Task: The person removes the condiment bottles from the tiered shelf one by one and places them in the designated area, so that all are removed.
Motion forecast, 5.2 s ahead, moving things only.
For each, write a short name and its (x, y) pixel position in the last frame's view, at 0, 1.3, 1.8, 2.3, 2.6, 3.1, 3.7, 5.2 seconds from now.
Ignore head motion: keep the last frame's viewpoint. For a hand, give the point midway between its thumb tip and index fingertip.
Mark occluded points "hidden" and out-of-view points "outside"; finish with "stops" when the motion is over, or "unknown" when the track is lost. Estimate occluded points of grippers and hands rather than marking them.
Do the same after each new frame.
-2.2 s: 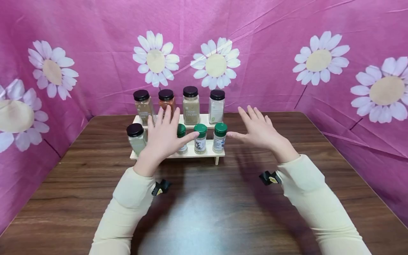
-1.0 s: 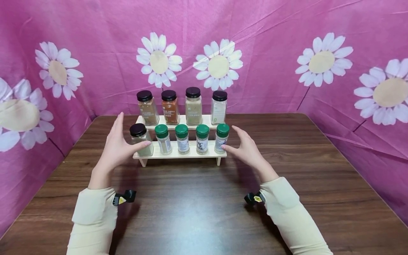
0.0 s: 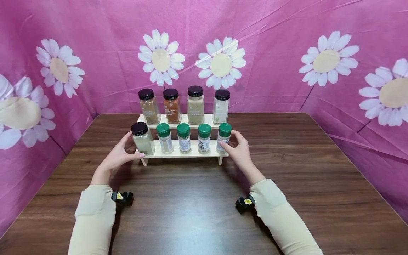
green-capped spice bottle with blue-patterned label: (223, 138) (223, 138) (223, 138) (223, 138) (227, 137) (242, 137) (251, 134) (242, 121)
left hand: (141, 142) (147, 148) stops
right hand: (227, 138) (227, 138) (227, 138) (227, 138) (231, 136) (247, 137) (256, 133) (248, 120)

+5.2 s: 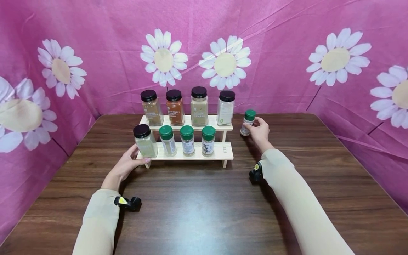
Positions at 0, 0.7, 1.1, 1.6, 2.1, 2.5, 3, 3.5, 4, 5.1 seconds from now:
green-capped spice bottle with blue-patterned label: (247, 123) (240, 126) stops
right hand: (253, 121) (244, 124) (243, 123) (243, 121) (247, 122) (252, 124) (250, 131) (237, 139) (222, 146) (211, 144)

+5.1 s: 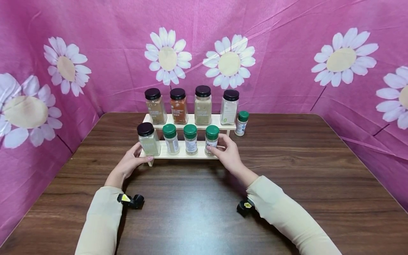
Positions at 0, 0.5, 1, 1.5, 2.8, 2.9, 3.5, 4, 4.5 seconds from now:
green-capped spice bottle with dark-patterned label: (212, 140) (215, 143) (226, 144) (241, 143) (268, 132) (268, 131) (265, 127) stops
right hand: (214, 143) (217, 145) (229, 147) (244, 146) (271, 133) (272, 132) (270, 126) stops

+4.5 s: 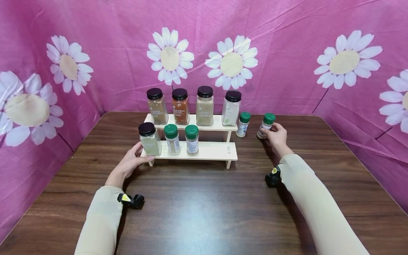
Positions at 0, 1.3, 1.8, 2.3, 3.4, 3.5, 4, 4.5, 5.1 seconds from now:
right hand: (271, 127) (272, 127) (278, 130) (274, 133) (237, 141) (232, 142) (213, 142) (201, 139) (195, 138)

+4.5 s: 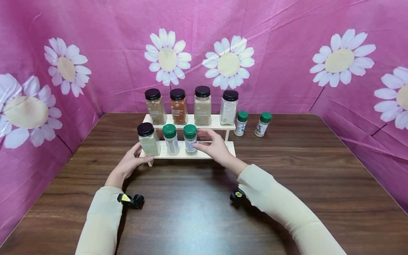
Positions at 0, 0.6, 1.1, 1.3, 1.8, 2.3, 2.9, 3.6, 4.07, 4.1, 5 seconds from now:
green-capped spice bottle with white text label: (191, 140) (190, 140) (190, 140) (192, 141) (199, 142) (212, 142) (233, 145) (259, 147) (272, 144) (273, 144) (285, 135)
right hand: (199, 138) (193, 137) (192, 139) (194, 140) (201, 141) (215, 141) (237, 144) (264, 147) (279, 144) (279, 144) (291, 132)

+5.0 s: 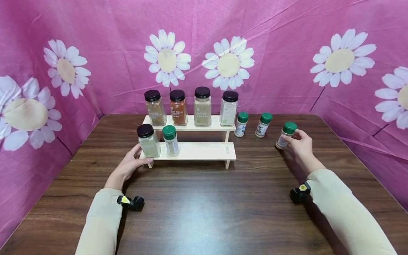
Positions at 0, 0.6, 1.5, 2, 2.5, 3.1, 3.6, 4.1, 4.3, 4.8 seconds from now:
green-capped spice bottle with white text label: (286, 135) (286, 129) stops
right hand: (292, 133) (293, 127) (293, 124) (292, 124) (297, 128) (294, 130) (288, 132) (271, 135) (266, 136) (249, 140)

